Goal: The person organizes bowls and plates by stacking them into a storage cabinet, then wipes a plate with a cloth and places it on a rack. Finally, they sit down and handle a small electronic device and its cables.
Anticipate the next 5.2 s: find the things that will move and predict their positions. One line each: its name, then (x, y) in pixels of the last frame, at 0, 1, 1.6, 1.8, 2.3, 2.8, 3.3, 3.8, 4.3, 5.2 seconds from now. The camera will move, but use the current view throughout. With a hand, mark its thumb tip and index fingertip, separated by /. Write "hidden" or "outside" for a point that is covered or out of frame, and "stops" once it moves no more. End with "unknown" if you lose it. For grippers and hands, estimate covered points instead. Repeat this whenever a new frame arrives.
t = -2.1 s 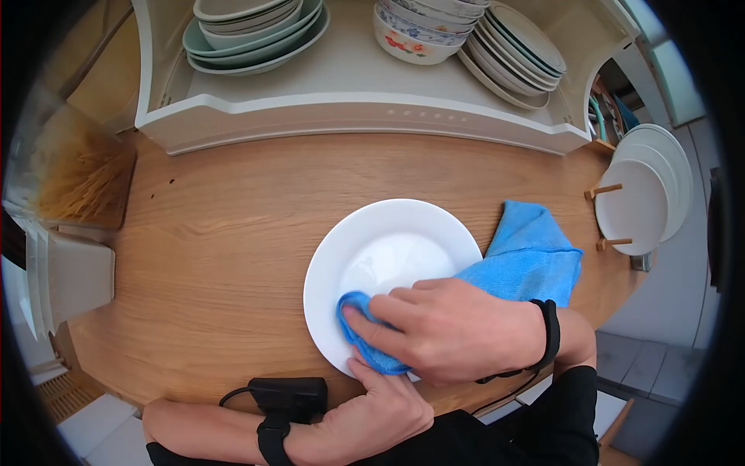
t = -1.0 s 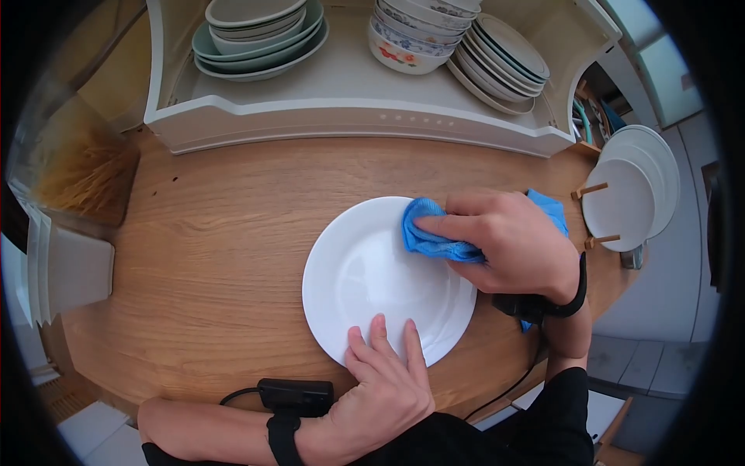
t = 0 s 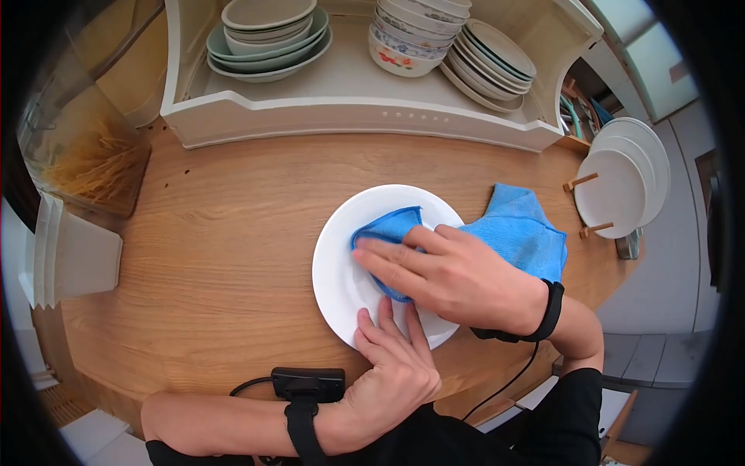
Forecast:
blue cleaning cloth: (495, 233) (465, 257) (444, 232) (461, 275) (438, 247) (419, 229) (453, 215) (477, 230) (431, 196) (548, 264)
left hand: (395, 343)/(399, 307) (380, 348)/(392, 310) (375, 353)/(387, 312) (376, 351)/(390, 312) (378, 349)/(389, 309) (377, 348)/(388, 312) (379, 340)/(390, 302) (380, 346)/(390, 308) stops
right hand: (404, 289)/(375, 259) (479, 258)/(439, 239) (448, 274)/(423, 248) (469, 282)/(453, 255) (447, 248)/(414, 226) (420, 266)/(407, 249) (451, 249)/(435, 222) (384, 258)/(339, 230) (439, 233)/(402, 213) (504, 314)/(492, 297)

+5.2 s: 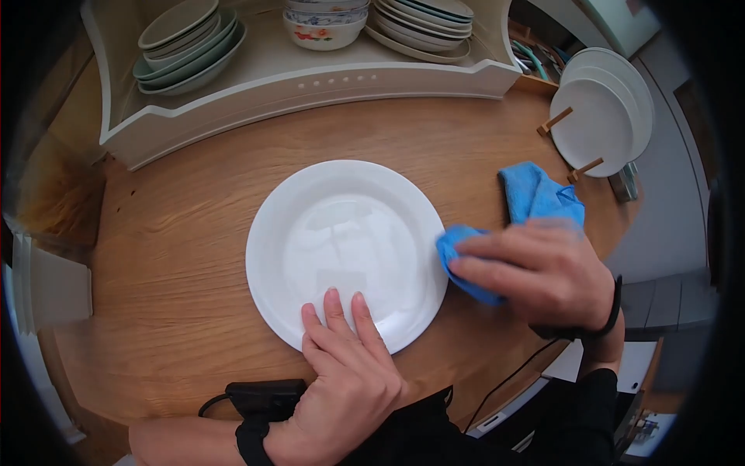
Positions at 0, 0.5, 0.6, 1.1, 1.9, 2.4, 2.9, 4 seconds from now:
white dinner plate: (347, 256) (347, 258) (347, 257) (345, 257) (344, 258) (342, 258) (382, 259) (377, 268)
blue cleaning cloth: (530, 204) (399, 184) (378, 176) (441, 251) (456, 250) (443, 258) (433, 206) (462, 233)
left hand: (341, 343)/(349, 298) (342, 342)/(351, 297) (344, 342)/(351, 297) (379, 349)/(349, 299) (385, 346)/(350, 298) (393, 363)/(353, 313) (368, 379)/(368, 325) (390, 401)/(398, 357)
right hand: (488, 280)/(464, 260) (421, 207)/(398, 209) (404, 201)/(388, 200) (457, 264)/(415, 232) (455, 290)/(418, 263) (448, 293)/(411, 268) (431, 215)/(405, 189) (462, 238)/(435, 215)

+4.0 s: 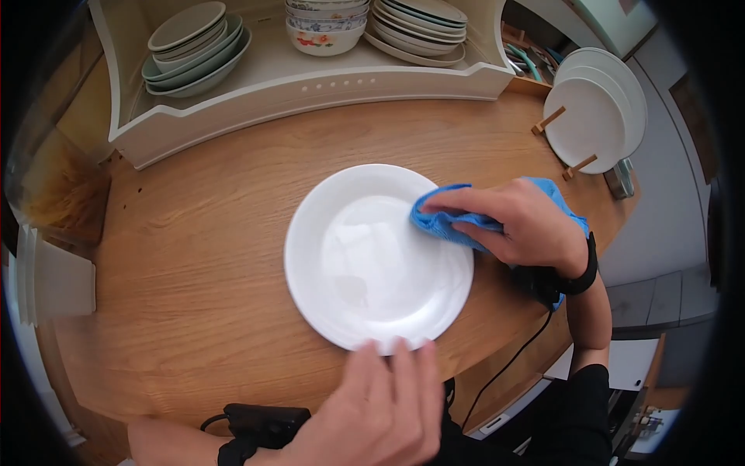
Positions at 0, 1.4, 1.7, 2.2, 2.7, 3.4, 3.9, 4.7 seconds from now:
white dinner plate: (380, 257) (400, 249) (396, 246) (389, 254) (396, 253) (399, 248) (391, 246) (396, 251)
blue cleaning cloth: (460, 224) (467, 285) (420, 267) (393, 207) (438, 194) (470, 281) (397, 232) (451, 257)
left hand: (394, 389)/(402, 344) (375, 353)/(375, 317) (369, 354)/(368, 319) (375, 355)/(373, 314) (376, 341)/(371, 318) (379, 343)/(373, 318) (383, 347)/(372, 312) (371, 338)/(370, 320)
right hand: (460, 230)/(433, 207) (487, 317)/(428, 297) (435, 309)/(395, 289) (396, 247)/(370, 219) (449, 225)/(420, 192) (481, 323)/(426, 293) (408, 276)/(369, 243) (472, 298)/(415, 261)

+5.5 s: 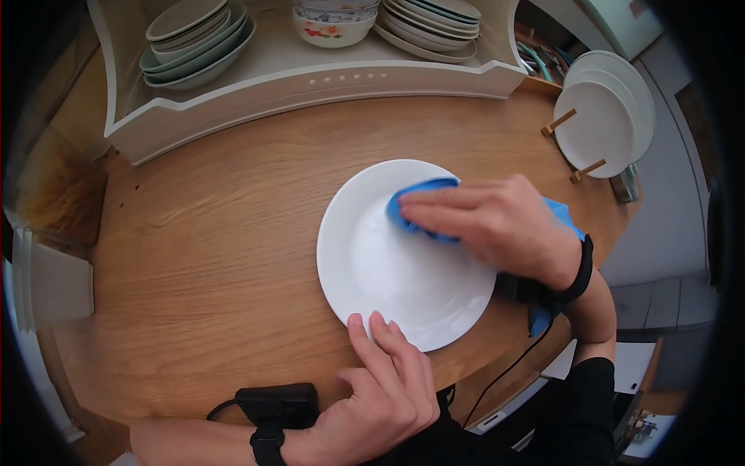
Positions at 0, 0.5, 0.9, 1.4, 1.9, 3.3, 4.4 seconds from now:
blue cleaning cloth: (431, 198) (461, 233) (448, 210) (442, 266) (432, 226) (524, 209) (446, 192)
left hand: (385, 346)/(383, 326) (396, 349)/(388, 322) (383, 337)/(385, 325) (383, 340)/(385, 325) (389, 341)/(386, 323) (382, 344)/(386, 322) (372, 336)/(379, 326)
right hand: (447, 233)/(417, 218) (473, 237)/(440, 216) (470, 225)/(440, 200) (458, 312)/(419, 277) (457, 252)/(413, 235) (404, 243)/(391, 233) (461, 218)/(432, 191)

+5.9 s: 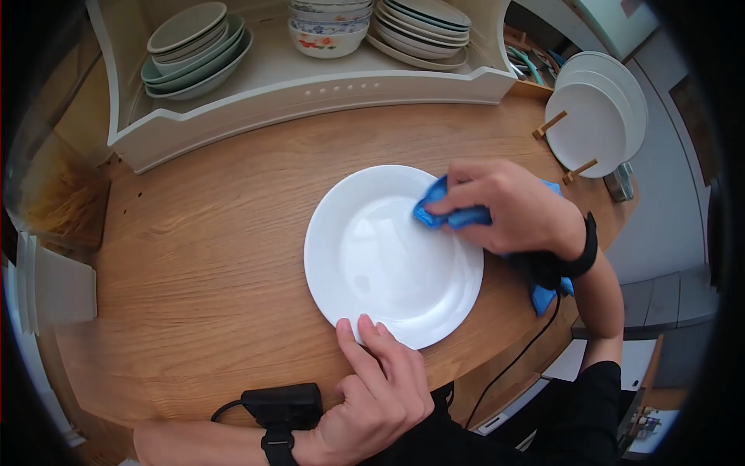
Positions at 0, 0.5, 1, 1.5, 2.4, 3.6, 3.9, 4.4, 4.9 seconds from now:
white dinner plate: (393, 256) (398, 257) (392, 246) (390, 268) (408, 264) (400, 260) (415, 262) (420, 263) (391, 261)
blue cleaning cloth: (460, 216) (537, 251) (506, 253) (423, 279) (482, 312) (455, 270) (504, 262) (527, 282) (501, 285)
left hand: (400, 345)/(373, 326) (403, 349)/(378, 330) (404, 381)/(388, 360) (393, 356)/(385, 340) (394, 359)/(382, 345) (407, 362)/(399, 339) (418, 357)/(398, 344) (416, 359)/(393, 352) (405, 355)/(384, 349)
right hand: (463, 227)/(442, 212) (464, 335)/(433, 319) (398, 339)/(363, 330) (344, 233)/(321, 229) (481, 321)/(467, 306) (394, 201)/(376, 200) (456, 183)/(440, 180) (478, 217)/(464, 221) (347, 219)/(343, 210)

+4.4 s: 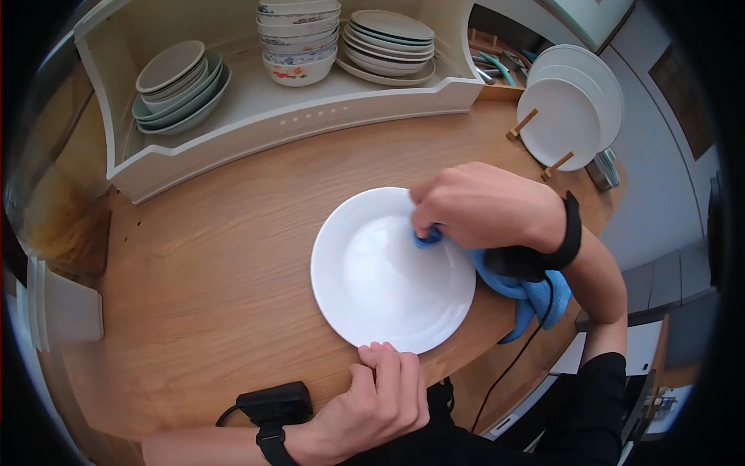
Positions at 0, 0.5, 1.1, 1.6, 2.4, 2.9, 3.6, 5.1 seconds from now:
white dinner plate: (393, 270) (366, 270) (363, 268) (363, 270) (357, 272) (358, 271) (387, 275) (383, 291)
blue cleaning cloth: (501, 280) (469, 284) (461, 263) (513, 250) (424, 256) (439, 253) (472, 264) (449, 242)
left hand: (397, 359)/(375, 354) (386, 356)/(365, 351) (385, 350)/(349, 341) (386, 350)/(351, 346) (375, 349)/(347, 340) (373, 350)/(348, 351) (422, 370)/(398, 365) (325, 287)/(300, 281)
right hand: (446, 223)/(433, 228) (321, 235)/(317, 228) (405, 217)/(398, 218) (444, 304)/(430, 306) (353, 217)/(336, 212) (427, 263)/(412, 243) (428, 227)/(407, 215) (442, 249)/(430, 236)

